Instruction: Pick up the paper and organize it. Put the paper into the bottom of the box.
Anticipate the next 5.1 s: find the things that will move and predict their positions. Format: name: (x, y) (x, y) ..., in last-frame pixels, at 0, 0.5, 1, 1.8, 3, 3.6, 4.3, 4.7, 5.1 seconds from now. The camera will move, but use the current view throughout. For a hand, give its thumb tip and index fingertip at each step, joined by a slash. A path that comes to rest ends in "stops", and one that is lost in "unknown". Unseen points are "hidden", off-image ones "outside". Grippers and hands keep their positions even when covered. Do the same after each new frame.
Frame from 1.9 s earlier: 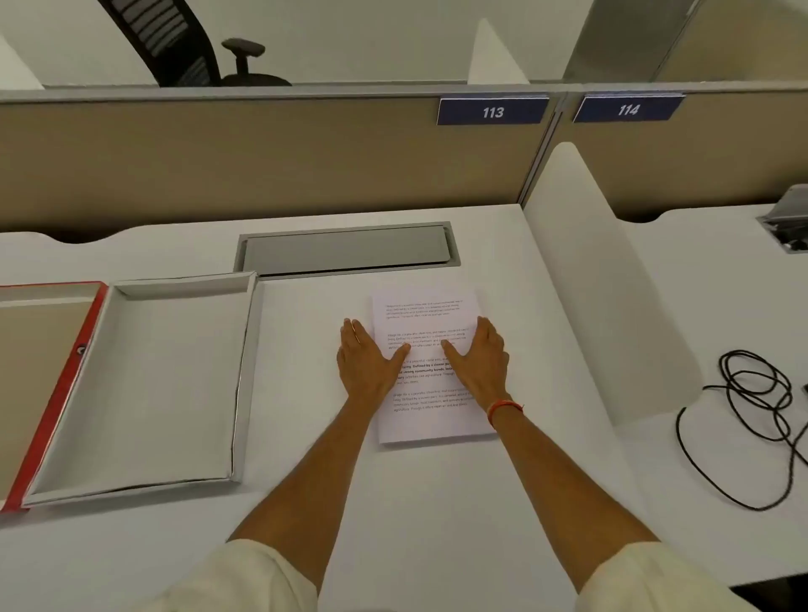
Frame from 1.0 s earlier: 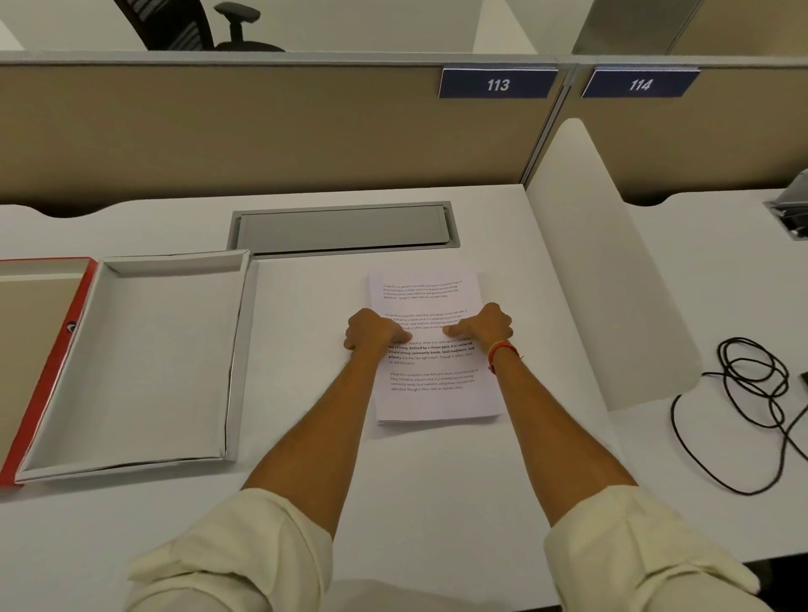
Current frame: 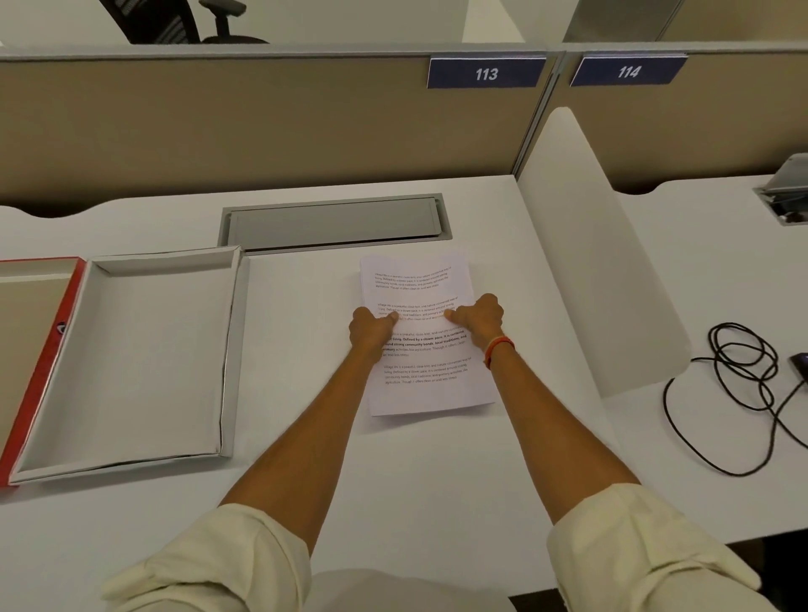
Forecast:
stack of printed paper: (423, 331) (429, 260) (425, 290) (412, 280) (178, 329) (108, 354) (120, 354) (126, 353) (130, 353)
left hand: (398, 313)/(376, 316) (389, 258)/(369, 245) (386, 285)/(363, 267) (375, 273)/(352, 261) (145, 311)/(129, 296) (84, 337)/(75, 319) (98, 340)/(90, 327) (104, 338)/(95, 326) (104, 347)/(97, 330)
right hand: (445, 312)/(465, 310) (468, 253)/(482, 244) (460, 285)/(480, 266) (449, 272)/(467, 263) (219, 311)/(249, 303) (158, 338)/(178, 333) (172, 342)/(193, 336) (177, 341)/(203, 330) (181, 351)/(199, 337)

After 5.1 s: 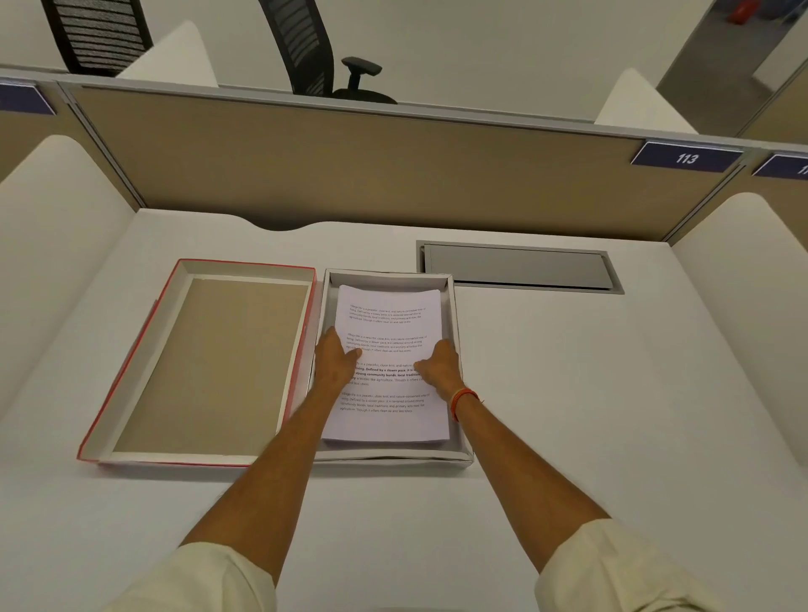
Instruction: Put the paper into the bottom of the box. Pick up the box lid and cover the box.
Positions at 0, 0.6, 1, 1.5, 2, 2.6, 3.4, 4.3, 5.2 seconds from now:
red and gold box lid: (212, 361) (212, 361) (212, 361) (212, 361) (212, 361) (212, 361) (212, 361) (212, 361) (229, 367)
left hand: (360, 351)/(348, 335) (361, 356)/(338, 344) (365, 358)/(341, 343) (371, 352)/(356, 326) (391, 399)/(389, 407) (393, 400)/(383, 400) (393, 404)/(383, 402) (339, 362)/(343, 371) (137, 375)/(111, 358)
right hand: (419, 364)/(426, 353) (425, 364)/(436, 349) (425, 363)/(434, 349) (426, 337)/(431, 333) (405, 293)/(401, 287) (400, 287)/(392, 289) (393, 289)/(391, 299) (368, 264)/(363, 263) (286, 381)/(290, 355)

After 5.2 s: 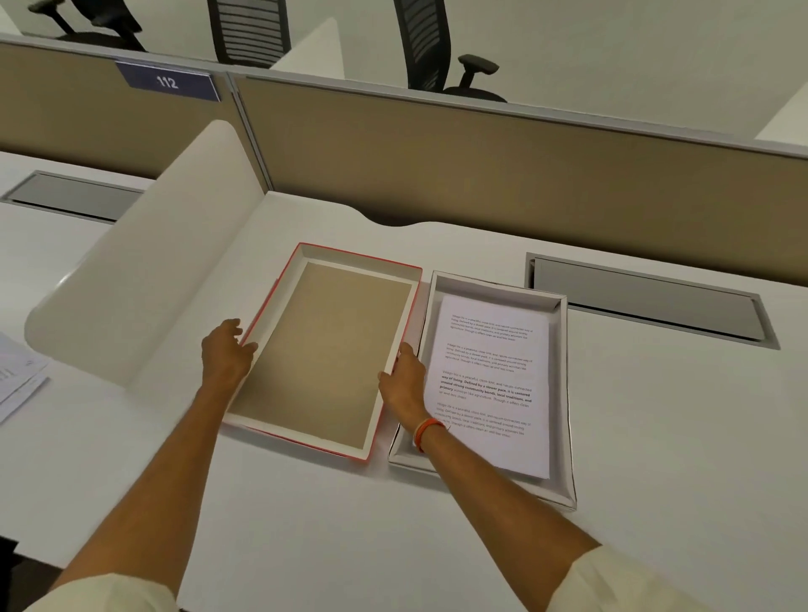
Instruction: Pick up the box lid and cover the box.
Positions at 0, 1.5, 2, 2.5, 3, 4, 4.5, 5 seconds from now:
red and gold box lid: (328, 352) (337, 337) (359, 333) (436, 324) (484, 331) (492, 373) stops
left hand: (257, 346)/(237, 327) (294, 300)/(276, 283) (320, 262)/(304, 261) (378, 306)/(377, 315) (414, 312)/(428, 315) (432, 340)/(420, 320) (442, 345)/(421, 319) (474, 359)/(446, 321)
right hand: (387, 378)/(393, 353) (303, 244)/(313, 254) (355, 256)/(363, 255) (475, 243)/(464, 247) (607, 276)/(579, 284) (579, 359)/(585, 348) (561, 363)/(586, 343) (527, 370)/(559, 341)

